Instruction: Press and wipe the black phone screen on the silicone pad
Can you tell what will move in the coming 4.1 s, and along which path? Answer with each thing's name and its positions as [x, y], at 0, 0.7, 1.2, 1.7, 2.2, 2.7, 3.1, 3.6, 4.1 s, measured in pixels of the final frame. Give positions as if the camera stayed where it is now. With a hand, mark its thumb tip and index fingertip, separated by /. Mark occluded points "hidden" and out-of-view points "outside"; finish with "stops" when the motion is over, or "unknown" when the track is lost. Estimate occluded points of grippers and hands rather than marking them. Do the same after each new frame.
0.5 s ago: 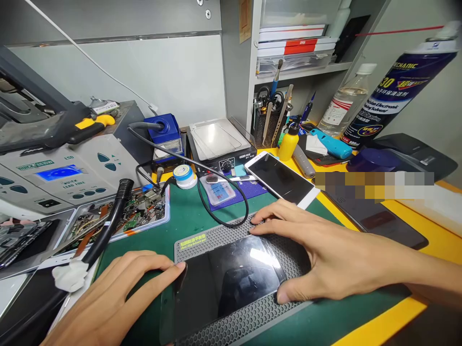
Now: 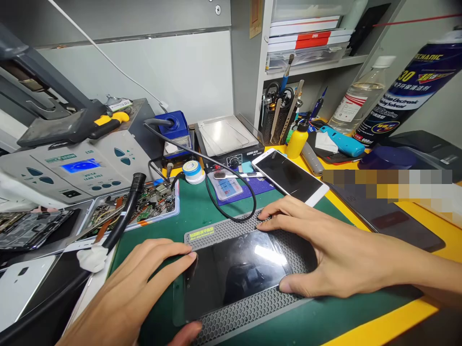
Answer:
clear glass screen protector: [230, 276] [226, 274] [229, 261] hidden [149, 309] [87, 305] [46, 303] [36, 270] [37, 268]
left hand: [183, 306]/[196, 260] [184, 314]/[190, 255] [154, 305]/[148, 231] outside/[112, 316] unknown
right hand: [287, 291]/[259, 233] [288, 295]/[259, 238] [303, 274]/[263, 211] unknown

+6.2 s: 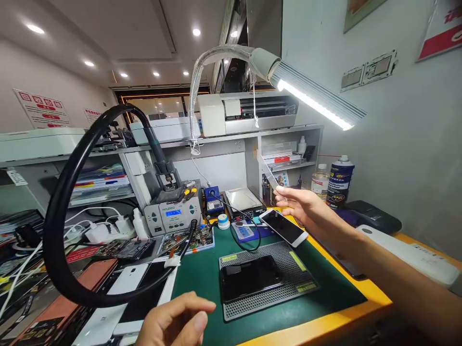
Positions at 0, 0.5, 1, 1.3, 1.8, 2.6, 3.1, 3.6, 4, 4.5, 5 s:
clear glass screen protector: [267, 173] [212, 259] [238, 198] [235, 196] hidden hidden hidden hidden hidden hidden hidden
black-bordered glass screen protector: hidden hidden hidden hidden hidden hidden [204, 236] [206, 232] [218, 222] [221, 228] [228, 240]
transparent backing film: hidden hidden hidden hidden hidden hidden [206, 242] [208, 239] [220, 225] [222, 234] [228, 245]
right hand: [274, 189]/[270, 196] [223, 273]/[228, 249] [241, 194]/[255, 195] [242, 198]/[245, 194] [250, 193]/[253, 188] [261, 179]/[264, 182] [223, 239]/[229, 255] [228, 233]/[231, 245] [240, 221]/[246, 235] [239, 222]/[246, 236] [234, 230]/[240, 243]

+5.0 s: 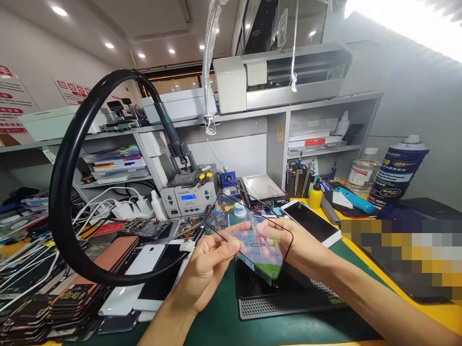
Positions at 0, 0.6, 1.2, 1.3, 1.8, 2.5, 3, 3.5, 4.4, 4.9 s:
black-bordered glass screen protector: [249, 235] [253, 234] [241, 225] [228, 217] [230, 220] [243, 224] [243, 214] [253, 220] [266, 273] [270, 273]
transparent backing film: [249, 242] [253, 234] [241, 228] [226, 225] [220, 231] [204, 246] [171, 259] [177, 249] [166, 253] [166, 253]
left hand: [239, 241]/[239, 251] [238, 240]/[239, 248] [234, 229]/[239, 231] [225, 226]/[229, 226] [229, 230]/[230, 229] [204, 251]/[206, 242] [167, 281]/[164, 258] [190, 266]/[187, 247] [236, 293]/[246, 250] [230, 297]/[233, 247]
right hand: [257, 225]/[263, 240] [246, 254]/[248, 258] [252, 240]/[243, 242] [264, 229]/[255, 222] [251, 248]/[248, 215] [258, 241]/[257, 213] [260, 241]/[262, 210] [264, 241]/[262, 208] [300, 292]/[276, 250] [321, 296]/[285, 240]

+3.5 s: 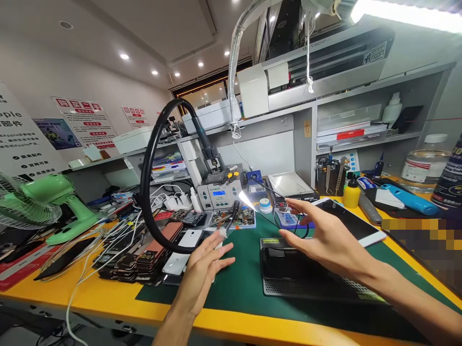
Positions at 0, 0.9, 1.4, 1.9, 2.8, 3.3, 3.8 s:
black-bordered glass screen protector: [274, 210] [288, 260] [292, 261] stops
left hand: [222, 244]/[219, 231] [260, 272]/[269, 239] [255, 276]/[257, 236] [256, 276]/[261, 239] [253, 278]/[261, 241] [258, 275]/[267, 238] [259, 273]/[267, 238]
right hand: [284, 229]/[283, 201] [321, 279]/[299, 241] [345, 287]/[309, 234] [339, 284]/[306, 232] [337, 281]/[305, 234] stops

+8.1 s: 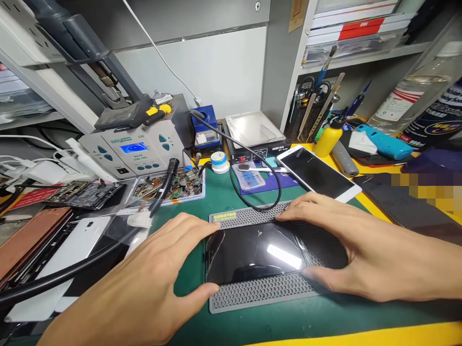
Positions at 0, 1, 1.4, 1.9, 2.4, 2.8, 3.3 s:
black-bordered glass screen protector: [256, 252] [266, 249] [273, 247] [278, 246] [266, 253] [262, 251] [273, 250]
left hand: [203, 275]/[221, 229] [250, 332]/[256, 251] outside/[276, 249] outside/[299, 244] outside/[259, 234] outside/[242, 250] outside/[285, 238]

